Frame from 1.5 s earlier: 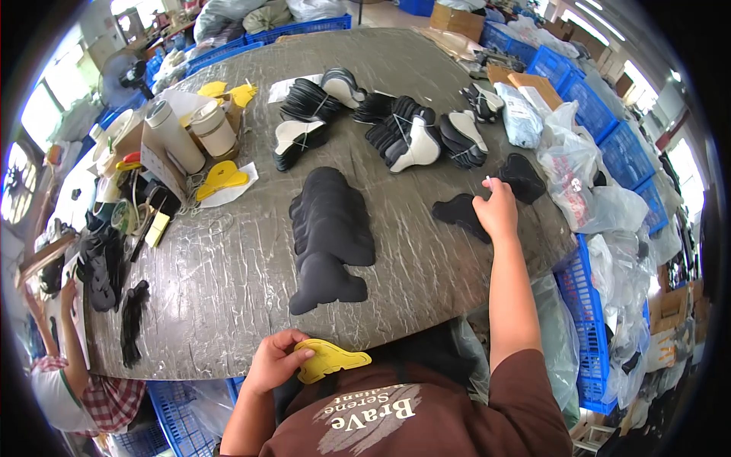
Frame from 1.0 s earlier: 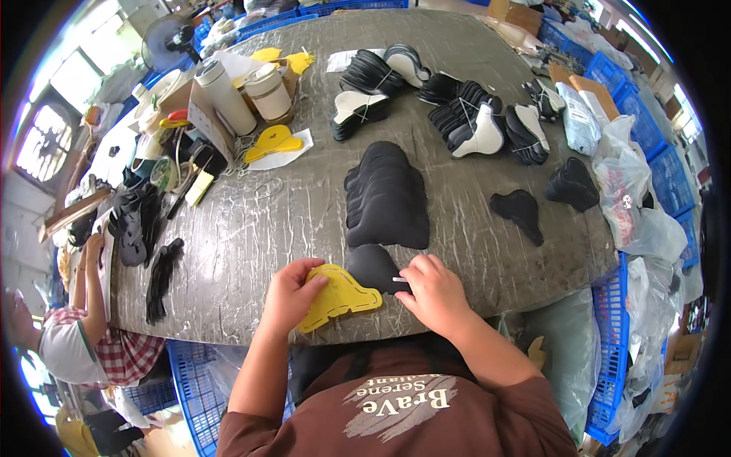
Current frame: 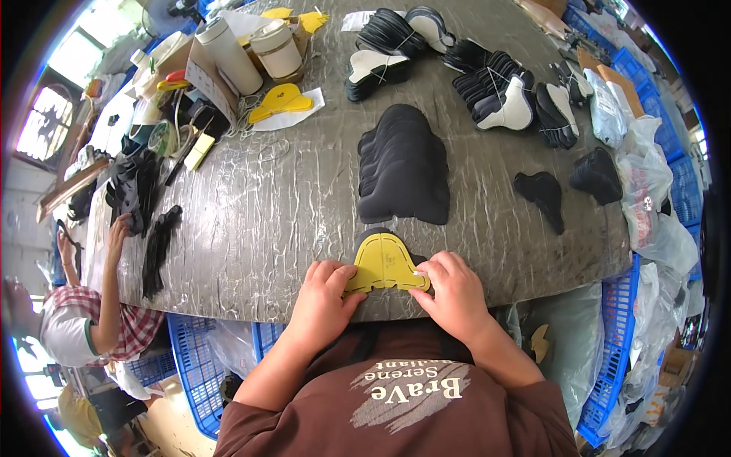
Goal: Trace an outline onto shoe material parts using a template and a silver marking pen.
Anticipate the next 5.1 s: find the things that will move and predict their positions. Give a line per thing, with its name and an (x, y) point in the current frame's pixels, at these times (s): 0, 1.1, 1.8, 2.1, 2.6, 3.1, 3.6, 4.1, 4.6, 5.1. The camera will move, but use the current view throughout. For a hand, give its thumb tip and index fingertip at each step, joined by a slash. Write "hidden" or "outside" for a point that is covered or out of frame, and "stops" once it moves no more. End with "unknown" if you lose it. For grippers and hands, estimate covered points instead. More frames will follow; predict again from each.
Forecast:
short silver marking pen: (419, 273) hidden (421, 282) (422, 281) (427, 281) (412, 268) (366, 285) (375, 274) (383, 257) (396, 234)
left hand: (358, 296)/(352, 270) (368, 288)/(363, 268) (367, 300)/(362, 281) (366, 300)/(363, 280) (402, 320)/(404, 287) (407, 314)/(408, 287) (405, 318)/(407, 294) (405, 319)/(407, 294) (404, 315)/(407, 288) (403, 313)/(410, 286)

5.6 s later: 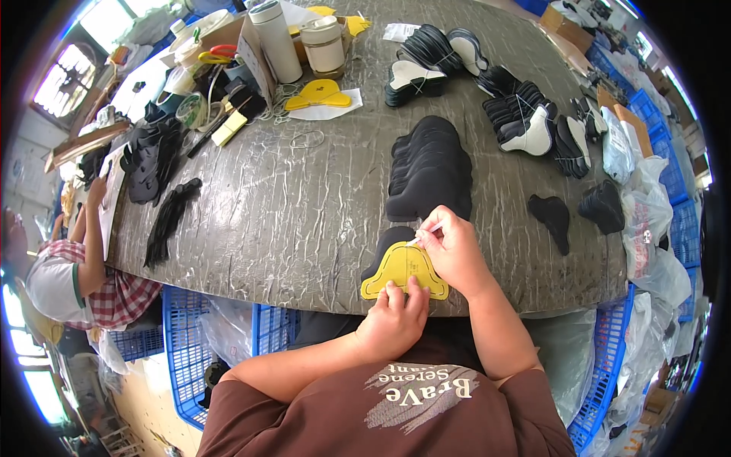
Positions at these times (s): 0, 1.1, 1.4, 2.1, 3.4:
short silver marking pen: (426, 233) (442, 264) (454, 284) (450, 280) hidden
right hand: (418, 232)/(425, 231) (440, 264)/(447, 263) (445, 281)/(453, 280) (445, 279)/(450, 279) (563, 337)/(573, 326)

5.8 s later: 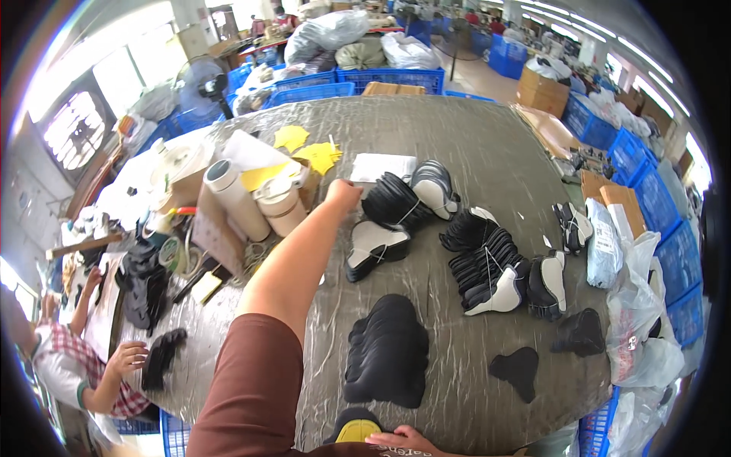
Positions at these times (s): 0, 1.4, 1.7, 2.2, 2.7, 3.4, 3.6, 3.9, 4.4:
yellow template: (359, 434) (353, 434) (357, 430) (360, 429) (359, 430) (362, 430) (362, 428) (359, 416) (359, 420)
long silver marking pen: hidden hidden hidden hidden (255, 291) (388, 444) (394, 442) stops
clear plastic packet of pens: (383, 168) (296, 265) stops
left hand: (362, 188)/(355, 190) (266, 288)/(264, 272) (259, 283)/(260, 272) (266, 284)/(264, 275) (245, 288)/(248, 287) (353, 440)/(357, 441) (360, 449)/(361, 443) (405, 450)/(410, 442) (418, 409)/(414, 412)
right hand: (395, 425)/(369, 426) (378, 448)/(360, 441) (378, 447)/(368, 440) (383, 446)/(372, 440) (380, 447)/(370, 440) (370, 447)/(371, 439) (374, 444)/(372, 438) (377, 444)/(373, 434) (378, 439)/(373, 431)

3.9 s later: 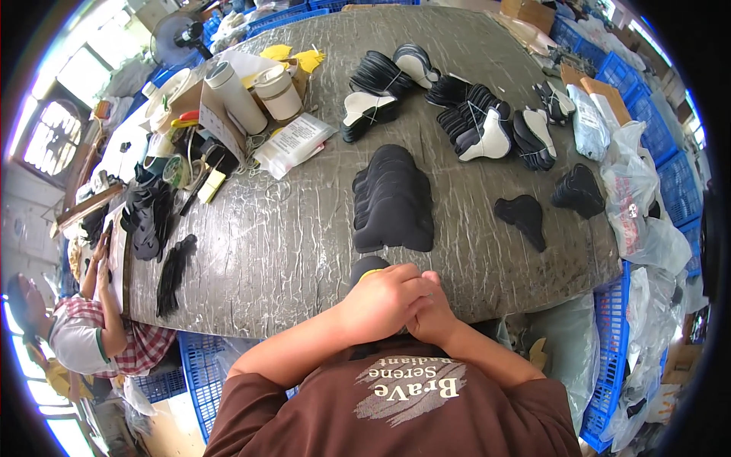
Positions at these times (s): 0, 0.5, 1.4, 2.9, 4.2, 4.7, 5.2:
yellow template: (371, 278) (372, 282) (373, 290) (377, 296) (382, 295) (383, 293) (371, 297)
long silver marking pen: (409, 303) (407, 303) (410, 301) (386, 277) (432, 308) (438, 323) (367, 301)
left hand: (423, 302)/(426, 291) (428, 249)/(425, 253) (379, 327)/(381, 307) (388, 328)/(385, 307) (385, 328)/(387, 308) (384, 328)/(386, 306) (393, 334)/(393, 324)
right hand: (394, 308)/(388, 298) (394, 305)/(388, 297) (400, 299)/(388, 298) (380, 278)/(382, 275) (423, 305)/(427, 306) (429, 322)/(434, 320) (361, 306)/(363, 304)

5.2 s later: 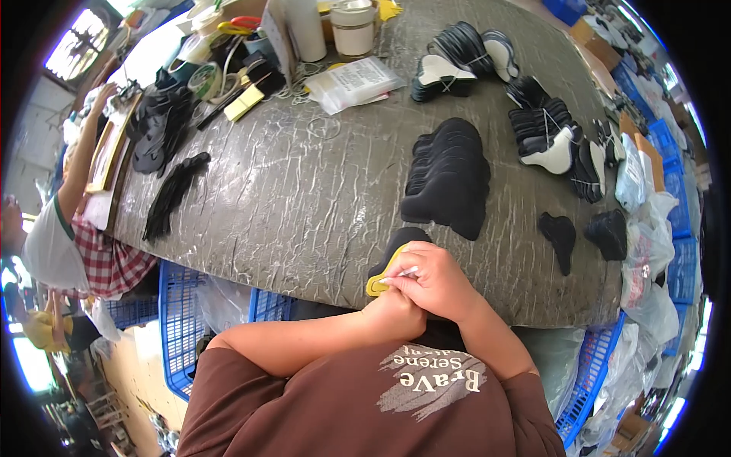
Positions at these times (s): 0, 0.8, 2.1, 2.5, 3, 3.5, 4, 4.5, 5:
yellow template: (392, 270) (407, 280) (412, 279) (413, 276) (413, 276) (415, 277) (416, 269) (411, 271) (411, 273)
long silver marking pen: (400, 275) (434, 309) (453, 289) (440, 307) (440, 308) (461, 300) (400, 295) (413, 295) (435, 291)
left hand: (405, 313)/(407, 303) (409, 273)/(415, 271) (416, 274)/(418, 272) (407, 276)/(421, 267) stops
right hand: (391, 279)/(395, 277) (422, 307)/(428, 307) (443, 291)/(444, 280) (432, 301)/(435, 285) (432, 300)/(436, 285) (451, 295)/(453, 282) (390, 299)/(397, 293) (401, 299)/(409, 295) (425, 290)/(432, 290)

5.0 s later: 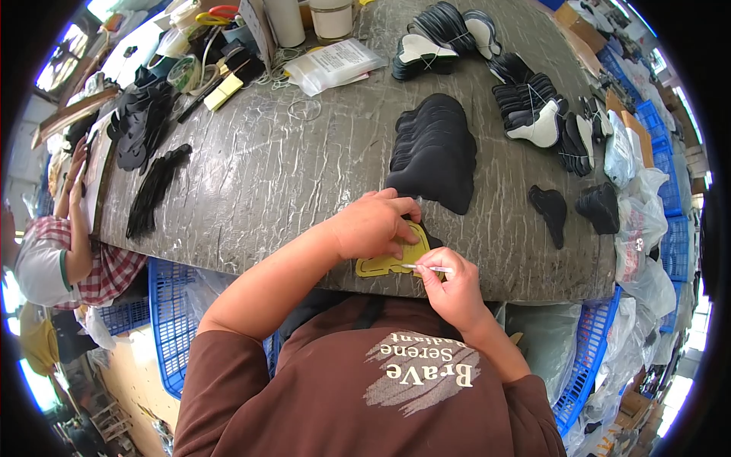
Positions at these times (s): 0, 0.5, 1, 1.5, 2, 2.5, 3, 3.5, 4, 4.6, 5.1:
yellow template: (402, 252) (400, 253) (402, 252) (406, 254) (405, 254) (326, 221) (351, 241) (356, 242) (335, 240) (317, 240) (317, 238)
long silver marking pen: (427, 268) (426, 274) (433, 273) (459, 282) (484, 275) (444, 221) (410, 205) (410, 208) (462, 198) (541, 187) (586, 179)
black shoe material piece: (433, 242) (433, 242) (433, 242) (433, 242) (433, 242) (433, 242) (418, 243) (420, 248) (458, 245) (543, 232) (575, 206)
left hand: (393, 255)/(412, 245) (393, 256)/(412, 245) (393, 255)/(412, 244) (392, 256)/(412, 243) (393, 254)/(415, 223) (332, 184)/(341, 174) (341, 212)/(347, 201) (343, 214)/(348, 203) (325, 208)/(333, 200) (311, 205)/(323, 199) (311, 205)/(320, 197)
right hand: (417, 269)/(424, 268) (417, 271)/(425, 272) (426, 272)/(433, 271) (449, 281)/(456, 280) (478, 268)/(477, 267) (439, 232)/(427, 222) (413, 230)/(410, 222) (412, 230)/(407, 222) (451, 224)/(444, 216) (528, 211)/(521, 199) (572, 190)/(569, 182)

